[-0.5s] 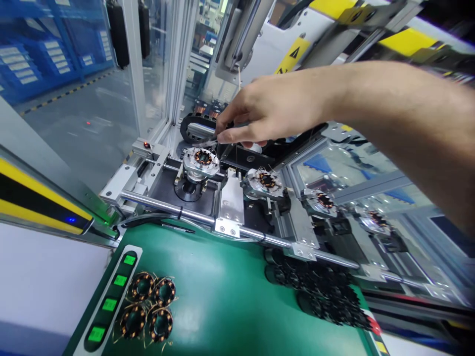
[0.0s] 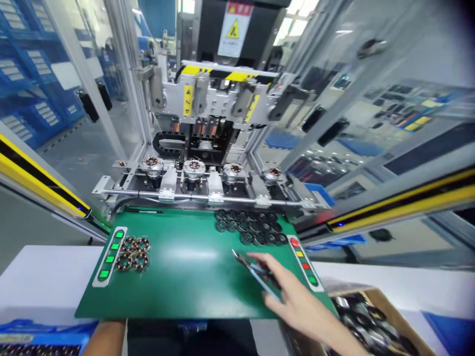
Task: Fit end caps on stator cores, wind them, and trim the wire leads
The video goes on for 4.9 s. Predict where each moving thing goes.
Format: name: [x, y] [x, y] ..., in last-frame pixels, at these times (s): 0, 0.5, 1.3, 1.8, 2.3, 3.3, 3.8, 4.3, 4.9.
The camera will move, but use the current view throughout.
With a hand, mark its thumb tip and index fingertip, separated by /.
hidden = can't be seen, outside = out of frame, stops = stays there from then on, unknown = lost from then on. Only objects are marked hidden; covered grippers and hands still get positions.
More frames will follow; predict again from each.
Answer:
copper-wound stator: [152, 162] [152, 162] hidden hidden hidden [125, 276] hidden hidden hidden
copper-wound stator: [195, 165] [195, 165] [195, 165] [192, 168] [194, 168] [141, 278] [139, 267] stops
copper-wound stator: [273, 173] [273, 173] [273, 173] [273, 173] [273, 173] [273, 173] [273, 173] [279, 168] [280, 165]
right hand: [270, 295]/[249, 258] [260, 288]/[252, 269] [207, 174]/[205, 164] [191, 181]/[193, 174] [186, 178]/[189, 171] [140, 305]/[141, 285] [230, 227]/[226, 218] [281, 178]/[281, 169] [278, 183]/[278, 179]

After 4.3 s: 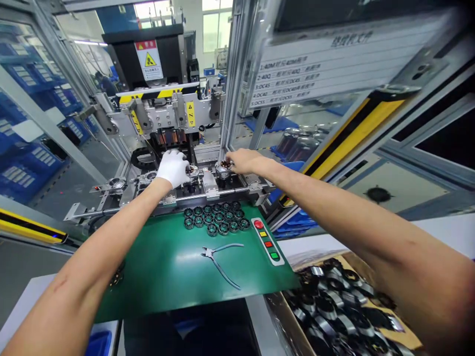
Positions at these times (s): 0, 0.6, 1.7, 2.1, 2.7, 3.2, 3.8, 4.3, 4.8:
copper-wound stator: [188, 169] [191, 168] [134, 231] [97, 308] [99, 293] stops
copper-wound stator: [226, 163] [226, 160] [204, 302] [118, 313] [114, 292] stops
black-capped stator core: [189, 222] [189, 222] [189, 222] [189, 222] [189, 222] [189, 224] [163, 279] [156, 289] [168, 292]
black-capped stator core: [199, 221] [199, 221] [199, 221] [199, 221] [199, 221] [202, 224] [193, 280] [199, 276] [195, 286]
left hand: [190, 177]/[186, 168] [193, 180]/[189, 172] [138, 243]/[136, 245] [98, 312]/[99, 314] [161, 266]/[162, 253] [190, 231]/[188, 230] [166, 284]/[164, 267] [163, 293]/[156, 276] [174, 296]/[173, 280]
right hand: [228, 171]/[228, 164] [224, 176]/[227, 173] [207, 318]/[209, 319] [117, 325]/[125, 319] [206, 255]/[207, 250] [201, 229]/[200, 229] [187, 288]/[185, 275] [192, 286]/[195, 270] [186, 293]/[189, 282]

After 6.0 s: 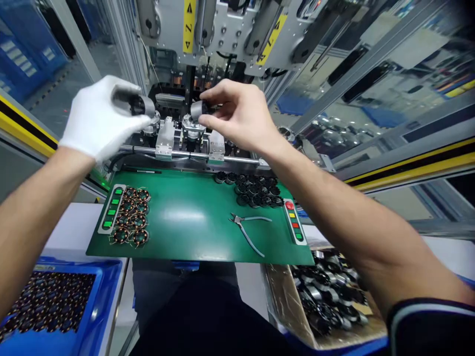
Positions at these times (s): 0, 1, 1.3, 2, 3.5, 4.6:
black-capped stator core: [220, 177] [220, 177] [220, 177] [221, 175] [189, 230] [239, 101]
black-capped stator core: [231, 178] [231, 178] [231, 178] [235, 177] [231, 235] [296, 113]
left hand: [148, 117]/[130, 95] [153, 97]/[135, 95] [153, 122]/[145, 102] [216, 189]/[219, 175] [200, 239]/[195, 224] [252, 117]/[250, 95]
right hand: [194, 125]/[197, 103] [188, 120]/[193, 112] [190, 138]/[188, 117] [237, 185]/[237, 179] [232, 247]/[232, 232] [296, 124]/[299, 108]

